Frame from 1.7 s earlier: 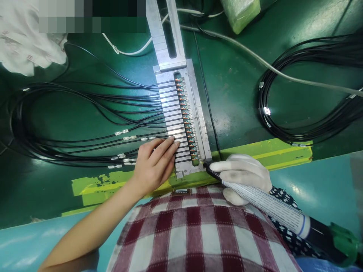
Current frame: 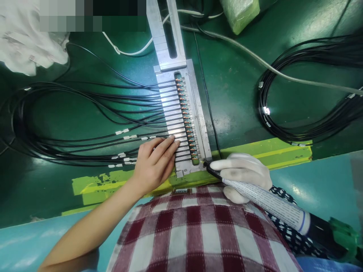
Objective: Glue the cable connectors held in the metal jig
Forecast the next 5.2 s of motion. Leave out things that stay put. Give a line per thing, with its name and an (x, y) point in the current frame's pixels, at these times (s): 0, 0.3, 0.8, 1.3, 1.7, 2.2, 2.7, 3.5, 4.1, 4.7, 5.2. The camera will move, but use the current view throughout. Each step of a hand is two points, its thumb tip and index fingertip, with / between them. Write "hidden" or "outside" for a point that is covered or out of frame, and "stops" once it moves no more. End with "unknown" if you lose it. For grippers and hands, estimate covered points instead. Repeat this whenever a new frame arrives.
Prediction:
glue dispenser syringe: (277, 207) (276, 207) (324, 163) outside outside hidden outside (314, 35) hidden hidden hidden
tan tape-wrapped tube sleeve: (240, 13) (240, 13) (240, 13) outside (199, 73) (152, 123) (176, 123) (216, 116) outside outside outside
slotted metal jig with hinged lid: (183, 121) (183, 121) (183, 121) (183, 121) (183, 121) (183, 121) (183, 121) (183, 121) (183, 121) (184, 118) (188, 145)
left hand: (172, 157)/(181, 142) (172, 157)/(181, 142) (170, 156)/(179, 141) outside (105, 43)/(128, 27) (77, 140)/(95, 115) (110, 145)/(125, 121) (177, 157)/(179, 131) (136, 131)/(137, 123) unknown
right hand: (220, 183)/(222, 178) (219, 183)/(222, 180) (304, 153)/(280, 140) outside outside unknown

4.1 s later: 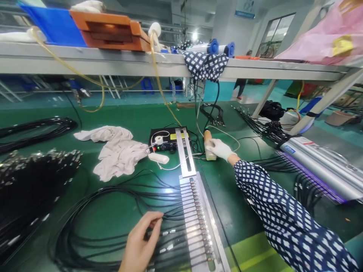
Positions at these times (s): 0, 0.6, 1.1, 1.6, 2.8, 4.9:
slotted metal jig with hinged lid: (200, 223) (194, 210) (203, 238) (199, 224) (201, 222) (294, 188)
looped bundle of black cables: (111, 230) (111, 230) (111, 230) (111, 230) (116, 231) (216, 197)
right hand: (208, 144)/(211, 140) (171, 128)/(174, 124) (205, 232)/(197, 218) (227, 248)/(220, 246) (214, 257)/(206, 244) (336, 200)/(308, 203)

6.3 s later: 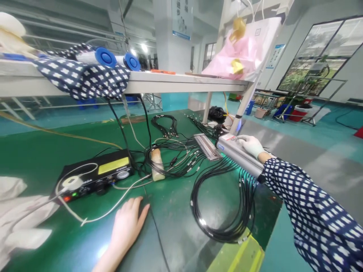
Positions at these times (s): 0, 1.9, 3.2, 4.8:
silver UV curing lamp: (240, 155) (210, 138) (206, 143) (206, 143)
slotted metal jig with hinged lid: hidden hidden (172, 252) (127, 271)
looped bundle of black cables: (222, 202) (222, 202) outside outside
right hand: (236, 140)/(237, 138) (218, 129)/(220, 127) (183, 271)/(182, 248) (99, 149)/(106, 146)

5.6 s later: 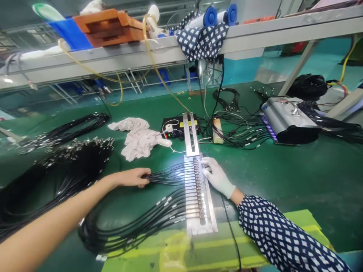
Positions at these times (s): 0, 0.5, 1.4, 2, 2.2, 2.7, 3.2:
looped bundle of black cables: (133, 212) (132, 215) (132, 211) (140, 207) (136, 209) (141, 197) (131, 191)
left hand: (151, 181)/(146, 182) (152, 179)/(145, 186) (145, 175)/(137, 179) (153, 228)/(154, 225) (157, 228)/(153, 223) (152, 198)/(144, 210) (163, 190)/(163, 168)

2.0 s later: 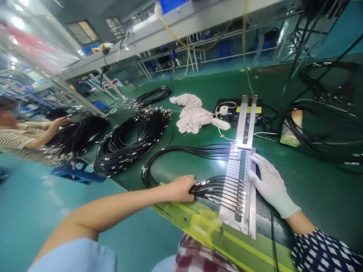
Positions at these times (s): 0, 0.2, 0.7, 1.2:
looped bundle of black cables: (184, 174) (183, 174) (188, 167) (180, 158)
left hand: (191, 196)/(193, 194) (195, 198)/(193, 192) (196, 172)/(188, 178) (205, 169)/(209, 149)

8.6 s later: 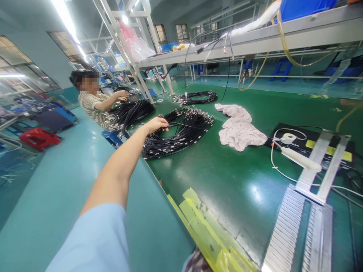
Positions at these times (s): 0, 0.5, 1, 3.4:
bunch of black cables with white connectors: hidden hidden (175, 97) (256, 225)

